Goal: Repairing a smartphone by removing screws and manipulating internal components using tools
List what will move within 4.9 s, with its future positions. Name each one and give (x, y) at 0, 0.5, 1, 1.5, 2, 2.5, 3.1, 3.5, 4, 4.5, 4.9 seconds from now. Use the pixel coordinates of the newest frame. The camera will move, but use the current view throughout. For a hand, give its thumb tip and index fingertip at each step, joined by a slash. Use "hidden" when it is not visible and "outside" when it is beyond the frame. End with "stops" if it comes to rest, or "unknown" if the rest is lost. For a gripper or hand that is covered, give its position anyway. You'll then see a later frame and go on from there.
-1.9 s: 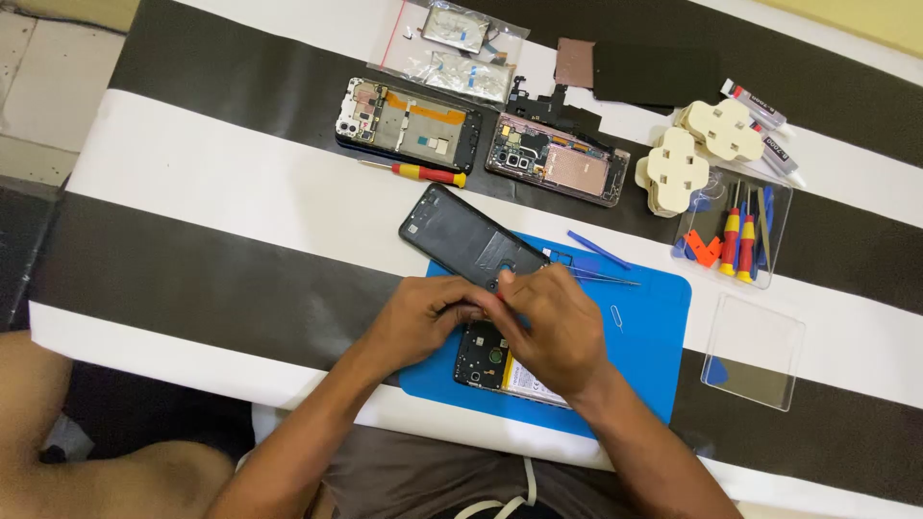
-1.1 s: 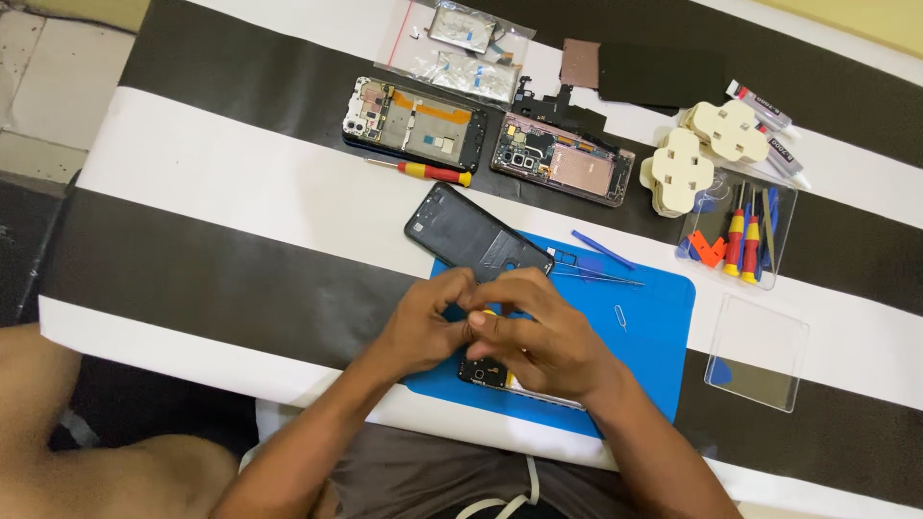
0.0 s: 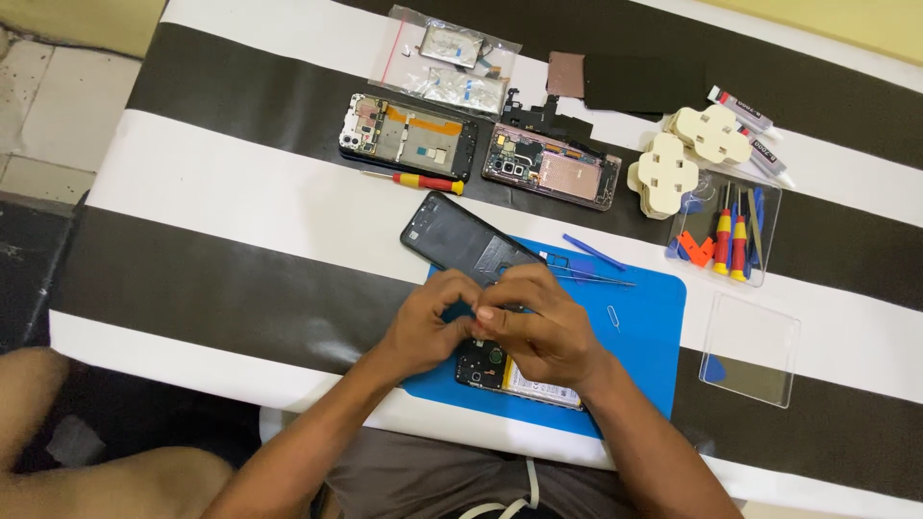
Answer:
red and yellow precision screwdriver: (479, 319) (483, 325) (483, 325) (484, 325) (484, 325) (485, 322) (490, 314) (491, 311) (483, 310) (473, 301) (459, 289)
left hand: (488, 324)/(483, 312) (495, 333)/(487, 313) (475, 317)/(494, 311) (493, 319)/(502, 321) (487, 320)/(479, 315) (492, 339)/(482, 313) (482, 313)/(493, 306) (496, 330)/(501, 298) (489, 323)/(486, 307) (486, 315)/(474, 296) (484, 311)/(468, 291)
right hand: (480, 326)/(471, 319) (479, 331)/(473, 318) (488, 331)/(503, 318) (489, 335)/(480, 326) (487, 328)/(479, 321) (479, 337)/(480, 317) (484, 320)/(482, 306) (489, 317)/(485, 300) (513, 287)/(508, 274) (494, 318)/(491, 294) (599, 287)/(597, 277)

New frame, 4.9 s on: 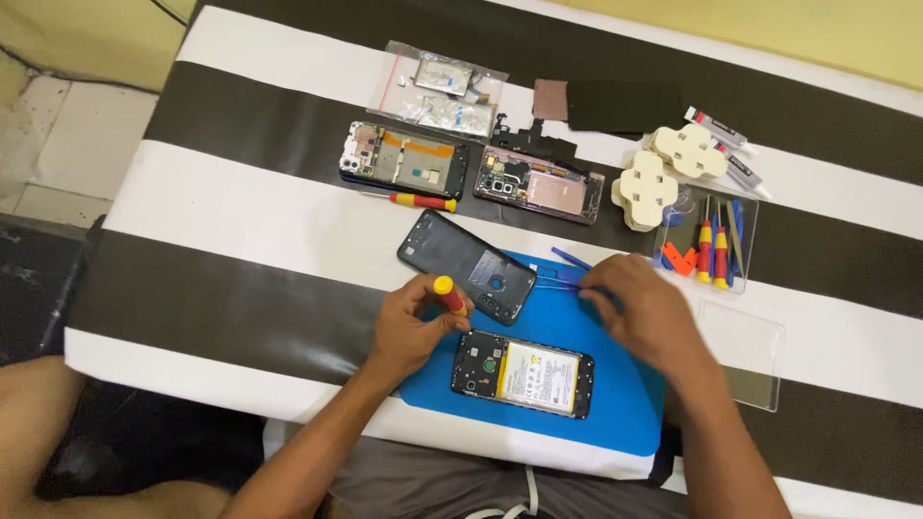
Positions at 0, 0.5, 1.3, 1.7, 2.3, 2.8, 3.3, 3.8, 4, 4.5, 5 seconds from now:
thin metal tweezers: (573, 285) (592, 290) (497, 328) stops
right hand: (586, 295)/(584, 286) (587, 293)/(582, 284) (512, 328)/(501, 331) stops

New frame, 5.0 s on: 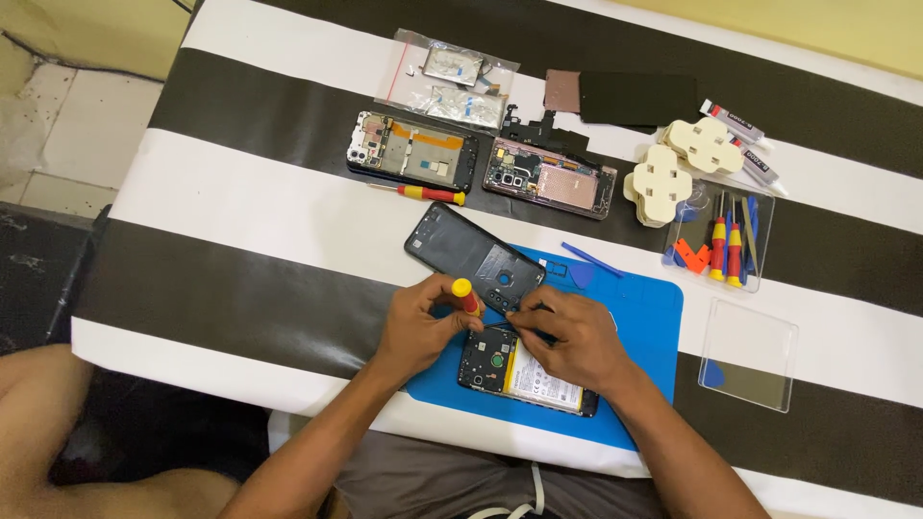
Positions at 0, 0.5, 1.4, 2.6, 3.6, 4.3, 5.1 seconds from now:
red and yellow precision screwdriver: (467, 298) (469, 301) (467, 303) (465, 314) (465, 328) stops
left hand: (486, 317)/(475, 300) (485, 315)/(474, 298) (485, 317)/(474, 302) (482, 326)/(473, 314) (474, 325)/(481, 326) stops

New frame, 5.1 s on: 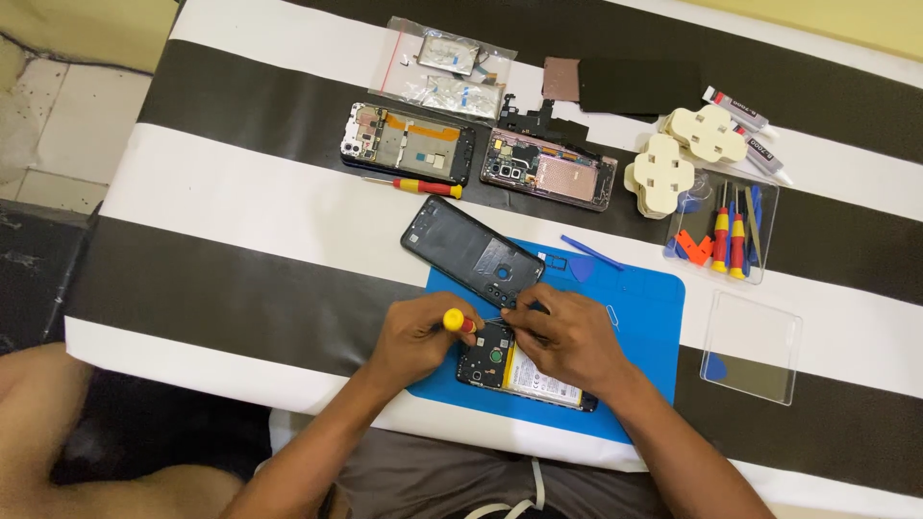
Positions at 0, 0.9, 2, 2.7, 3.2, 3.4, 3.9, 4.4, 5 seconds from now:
red and yellow precision screwdriver: (461, 323) (459, 309) hidden (471, 295) (473, 297) (474, 299) (521, 291) (556, 293) (599, 295)
left hand: (474, 319)/(478, 323) (472, 309)/(471, 313) (477, 307)/(480, 291) (475, 312)/(473, 287) (475, 313)/(475, 288) (472, 311)/(475, 290) (472, 312)/(487, 300) (453, 359)/(480, 332) (458, 382)/(487, 345)
right hand: (514, 320)/(504, 325) (518, 328)/(511, 335) (466, 307)/(453, 296) (463, 311)/(454, 293) (480, 293)/(461, 276) (482, 294)/(461, 277) (516, 287)/(509, 260) (517, 315)/(510, 301) (525, 321)/(505, 306)

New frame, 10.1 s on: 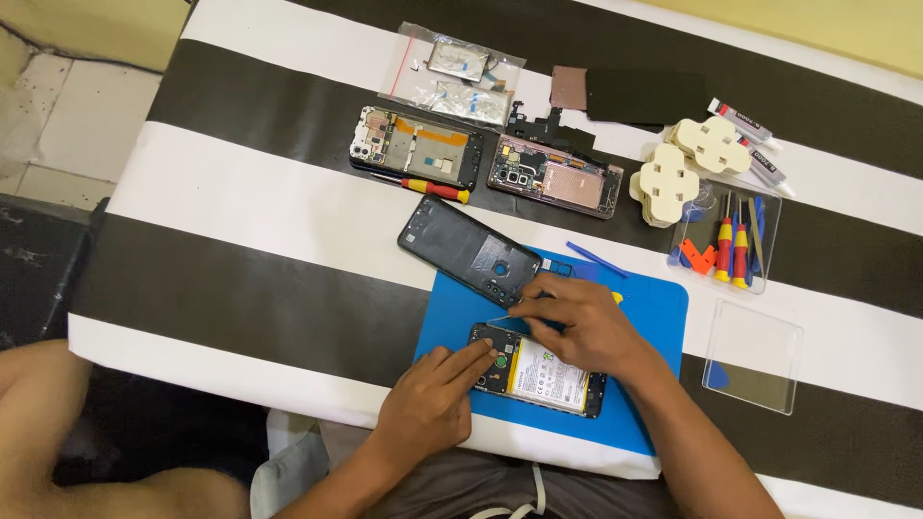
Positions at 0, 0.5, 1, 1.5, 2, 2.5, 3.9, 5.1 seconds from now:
thin metal tweezers: (512, 317) (625, 282) (669, 283) (659, 291) (660, 293) (663, 295) (697, 289) (538, 309)
left hand: (457, 382)/(491, 352) (460, 384)/(492, 351) (464, 362)/(489, 338) (455, 343)/(481, 316) (453, 344)/(478, 317) (468, 346)/(486, 317) (609, 280)/(632, 272) (488, 392)/(481, 319)
right hand: (524, 319)/(509, 311) (638, 290)/(621, 275) (680, 292)/(664, 281) (670, 303)/(661, 286) (672, 304)/(662, 287) (675, 306)/(663, 287) (696, 295)/(692, 283) (553, 309)/(541, 305)

